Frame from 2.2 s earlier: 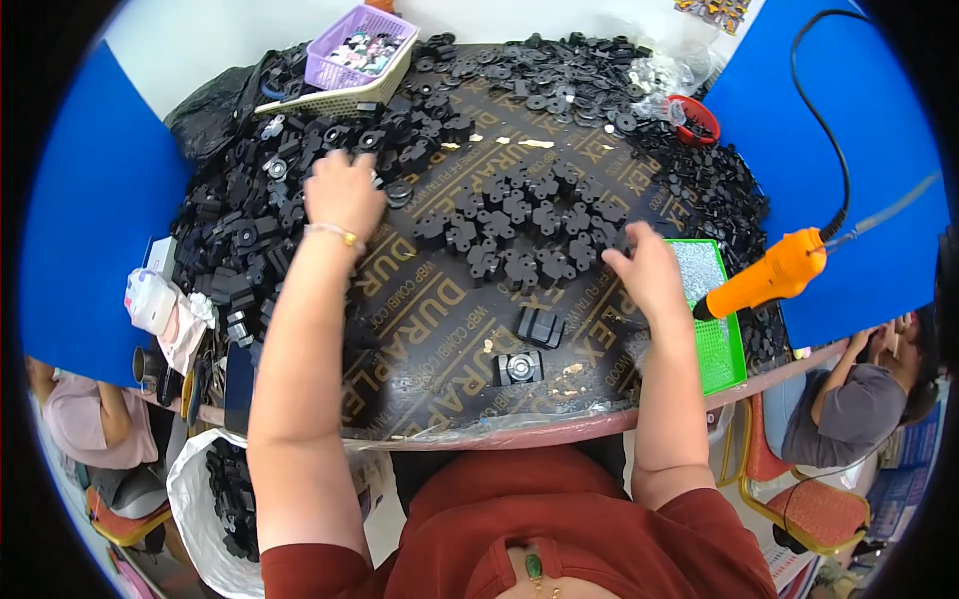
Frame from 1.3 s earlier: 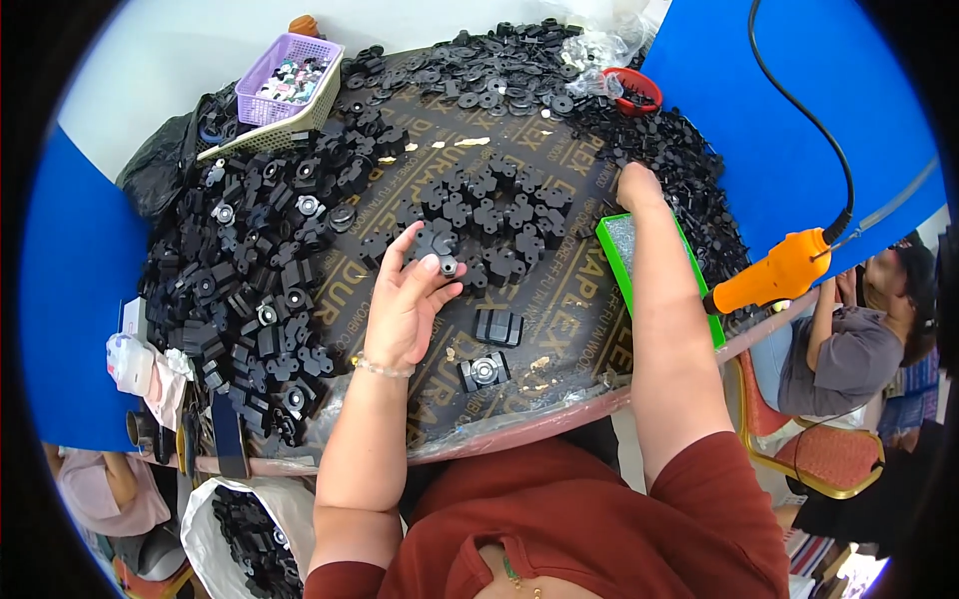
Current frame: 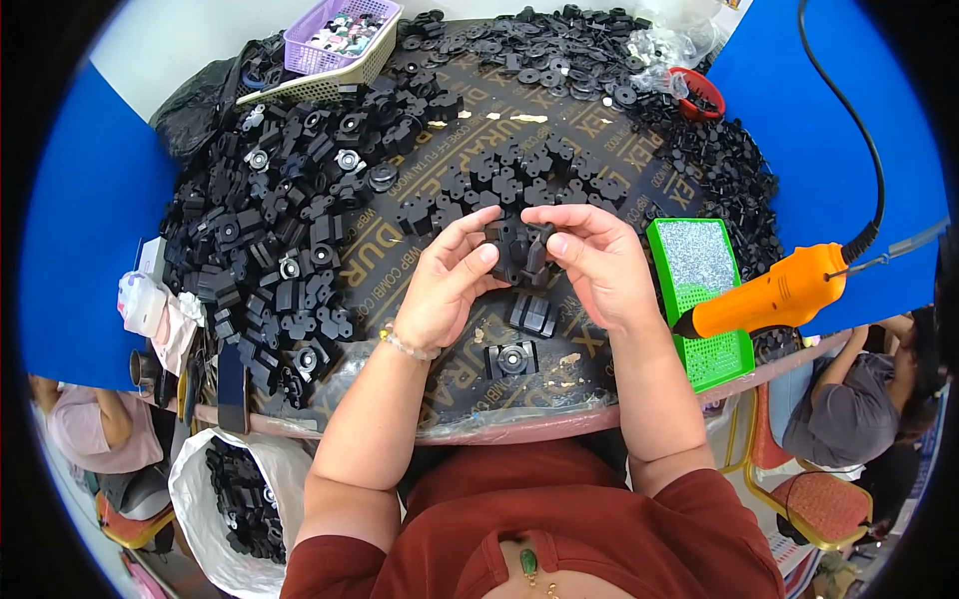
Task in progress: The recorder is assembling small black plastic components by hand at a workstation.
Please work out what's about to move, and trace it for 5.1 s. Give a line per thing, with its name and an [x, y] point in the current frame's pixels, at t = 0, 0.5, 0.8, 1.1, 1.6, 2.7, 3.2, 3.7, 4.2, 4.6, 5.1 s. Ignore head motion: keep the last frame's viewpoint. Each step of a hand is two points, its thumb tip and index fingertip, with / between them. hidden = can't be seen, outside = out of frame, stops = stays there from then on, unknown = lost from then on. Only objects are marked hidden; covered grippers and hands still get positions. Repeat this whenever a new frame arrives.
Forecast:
black plastic housing: [508, 250] [523, 266] [642, 215] [605, 244] hidden hidden hidden hidden hidden hidden hidden
black plastic housing: hidden hidden hidden hidden [437, 202] [487, 223] [481, 231] [500, 230] [618, 144] [607, 153] hidden
small black plastic insert: hidden hidden hidden hidden hidden [539, 207] [513, 219] hidden hidden hidden hidden
left hand: [494, 246]/[498, 212] [515, 274]/[495, 207] [436, 237]/[421, 190] [337, 248]/[331, 209] [454, 203]/[436, 168] [489, 249]/[479, 200] [494, 256]/[482, 211] [507, 264]/[483, 218] [402, 195]/[408, 158] [353, 180]/[355, 177] [439, 174]/[424, 144]
right hand: [552, 242]/[541, 212] [542, 282]/[525, 223] [642, 243]/[656, 195] [610, 258]/[608, 227] [668, 144]/[685, 120] [555, 205]/[547, 186] [534, 211]/[532, 211] [518, 226]/[521, 193] [612, 162]/[632, 130] [619, 158]/[609, 149] [650, 154]/[648, 149]

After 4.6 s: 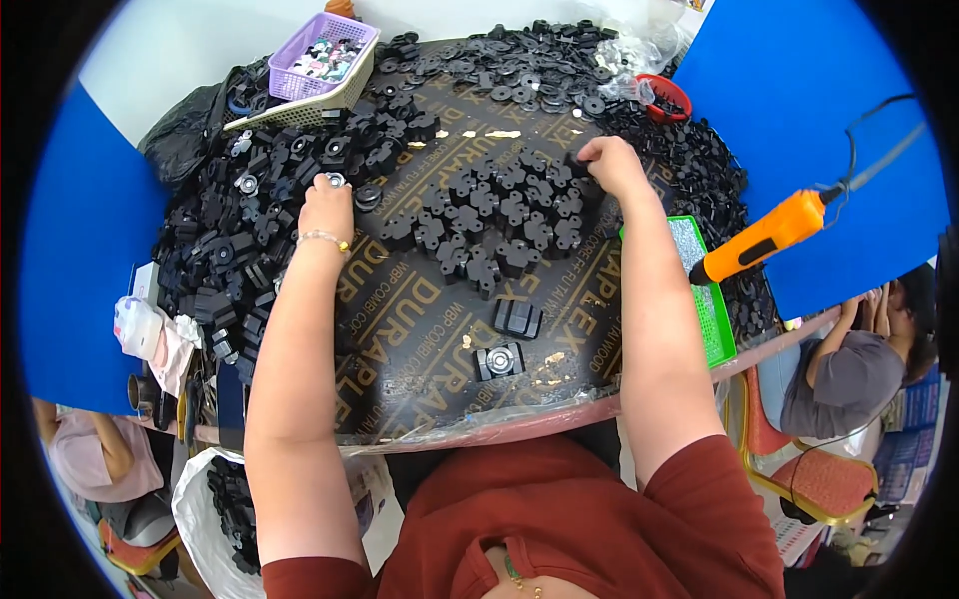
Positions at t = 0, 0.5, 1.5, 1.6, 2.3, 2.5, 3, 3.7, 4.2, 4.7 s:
black plastic housing: hidden [407, 173] [448, 243] [446, 244] [466, 236] [469, 236] [484, 249] [584, 239] hidden hidden
black plastic housing: [517, 317] [517, 317] [517, 317] [517, 317] [517, 317] [517, 317] [517, 317] [517, 317] [527, 310] [432, 234]
left hand: [340, 201]/[341, 198] [423, 191]/[407, 165] [436, 251]/[436, 227] [434, 250]/[434, 227] [473, 262]/[448, 218] [476, 262]/[450, 222] [489, 277]/[465, 229] [343, 241]/[338, 218] [515, 327]/[536, 281] [426, 235]/[429, 217]
right hand: [592, 166]/[581, 158] [622, 160]/[621, 156] [502, 255]/[500, 217] [504, 253]/[502, 217] [533, 224]/[533, 208] [526, 227]/[526, 217] [515, 239]/[501, 213] [585, 260]/[586, 225] [640, 200]/[655, 186] [657, 189]/[654, 180]

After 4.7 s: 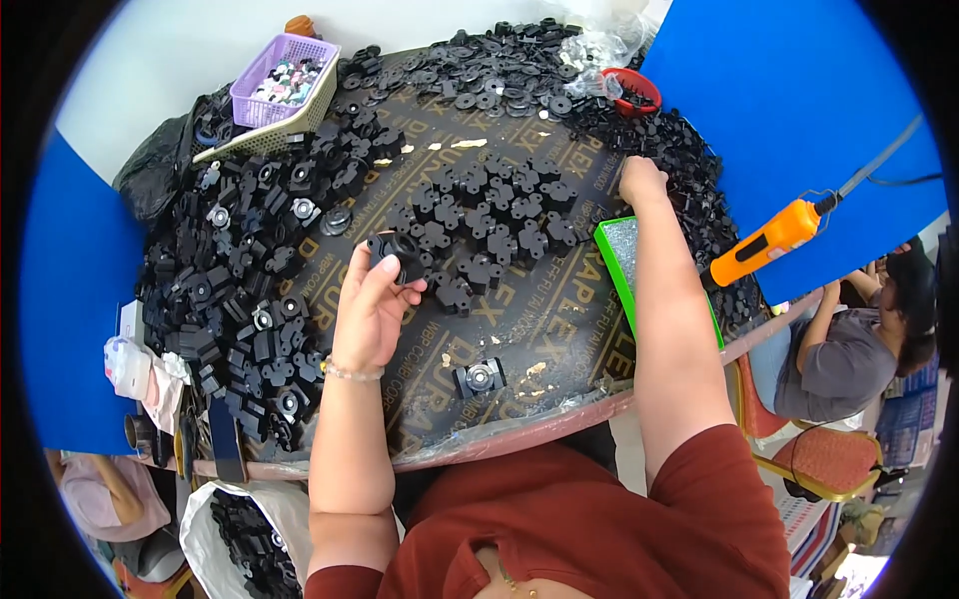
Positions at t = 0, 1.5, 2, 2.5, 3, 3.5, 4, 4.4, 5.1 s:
black plastic housing: [396, 258] [406, 265] [416, 257] [377, 211] hidden hidden hidden hidden hidden
small black plastic insert: hidden [533, 139] [442, 255] hidden hidden hidden hidden hidden hidden
black plastic housing: [479, 377] [479, 377] [479, 377] [479, 377] [479, 377] [479, 374] [433, 280] [440, 302] [352, 252]
small black plastic insert: hidden hidden hidden hidden hidden [547, 112] [497, 241] [478, 273] hidden
left hand: [389, 259]/[391, 240] [405, 265]/[400, 241] [421, 266]/[400, 239] [391, 221]/[365, 197] [336, 199]/[349, 185] [469, 401]/[482, 356] [426, 301]/[421, 255] [437, 314]/[428, 265] [366, 261]/[341, 236]
right hand: [626, 183]/[623, 174] [538, 160]/[533, 138] [446, 255]/[440, 239] [508, 204]/[510, 189] [582, 152]/[575, 140] [532, 122]/[538, 107] [496, 253]/[483, 213] [488, 282]/[476, 246] [503, 261]/[497, 223]

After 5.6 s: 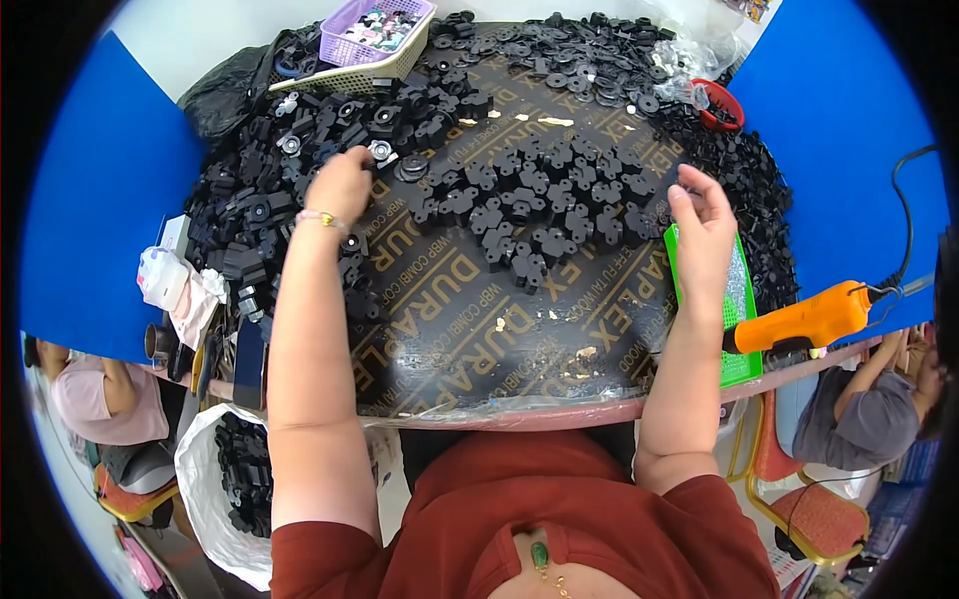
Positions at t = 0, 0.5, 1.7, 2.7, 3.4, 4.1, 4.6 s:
black plastic housing: hidden [364, 168] [509, 231] [521, 229] [522, 234] [531, 242] [459, 244]
left hand: [362, 174]/[368, 162] [375, 184]/[364, 158] [505, 225]/[503, 190] [518, 236]/[523, 194] [521, 254]/[521, 197] [521, 258]/[523, 198] [449, 263]/[465, 235]
right hand: [670, 188]/[678, 169] [710, 177]/[707, 172] [539, 262]/[535, 236] [552, 258]/[553, 231] [561, 260]/[561, 241] [557, 247]/[587, 208] [694, 176]/[706, 169]

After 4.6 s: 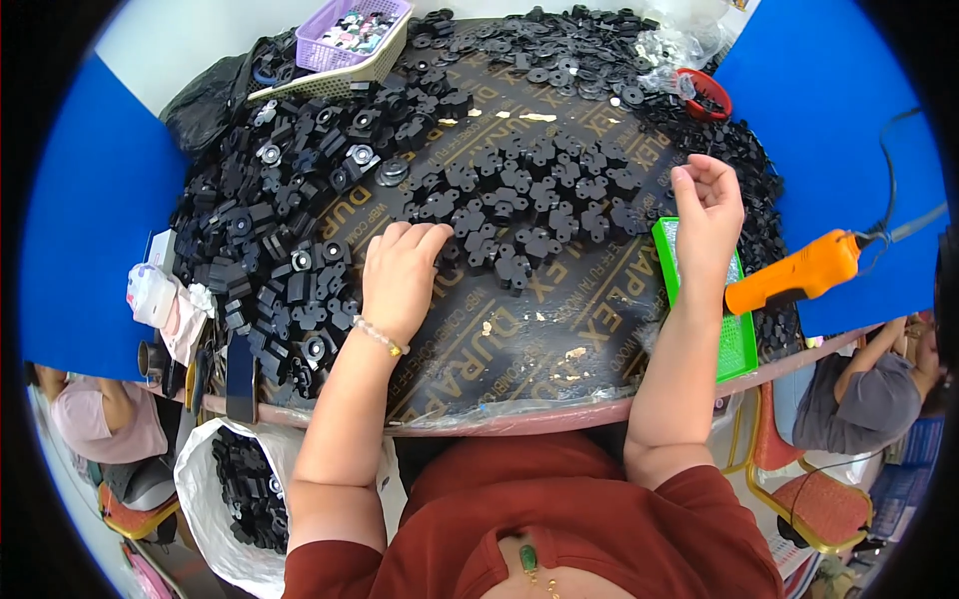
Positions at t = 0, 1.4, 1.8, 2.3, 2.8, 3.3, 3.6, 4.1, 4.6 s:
black plastic housing: hidden [495, 216] [492, 240] [504, 248] [515, 246] [515, 232] [449, 131] hidden hidden
left hand: [429, 269]/[444, 240] [501, 233]/[485, 197] [485, 245]/[489, 204] [498, 251]/[502, 209] [502, 253]/[507, 211] [503, 231]/[502, 183] [449, 147]/[449, 122] [359, 164]/[362, 153] [359, 161]/[361, 153]
right hand: [677, 168]/[690, 160] [545, 263]/[527, 236] [536, 251]/[540, 214] [541, 249]/[535, 218] [550, 242]/[539, 214] [549, 240]/[563, 203] [618, 184]/[628, 164] [682, 166]/[692, 147] [688, 197]/[688, 188]

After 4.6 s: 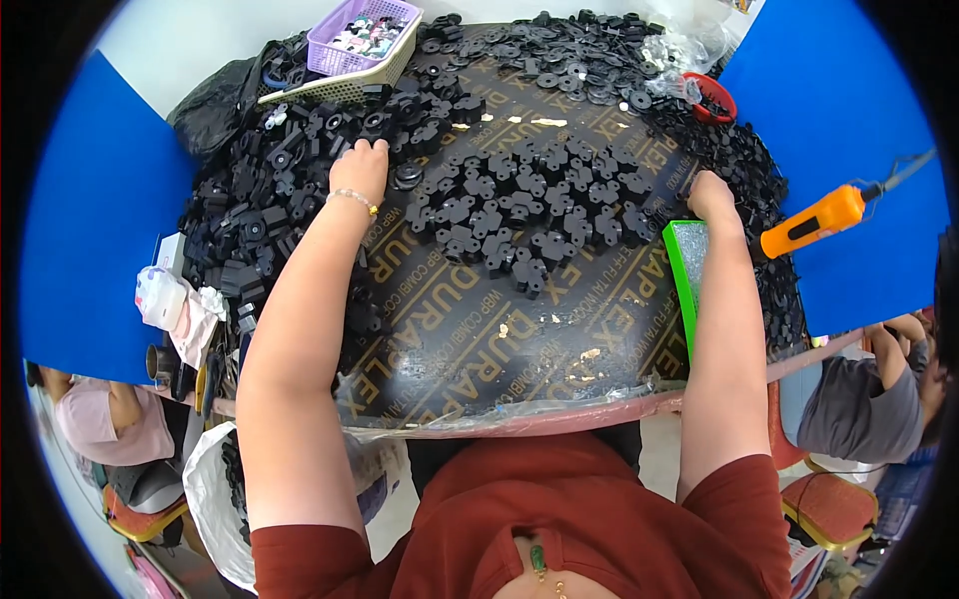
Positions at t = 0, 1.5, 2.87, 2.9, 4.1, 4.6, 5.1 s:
black plastic housing: [370, 141] [522, 203] [536, 242] [536, 242] hidden hidden hidden
small black plastic insert: hidden [604, 189] [571, 243] [571, 243] hidden hidden hidden
small black plastic insert: hidden [558, 343] [558, 343] [558, 343] [558, 343] [554, 348] [564, 306]
left hand: [374, 165]/[375, 157] [501, 216]/[508, 170] [518, 249]/[533, 204] [519, 249]/[534, 205] [377, 203]/[393, 176] [368, 177]/[364, 159] [367, 164]/[368, 153]
right hand: [695, 200]/[696, 191] [599, 199]/[598, 161] [574, 252]/[566, 212] [574, 253]/[566, 213] [590, 268]/[593, 250] [567, 367]/[563, 353] [584, 315]/[575, 300]

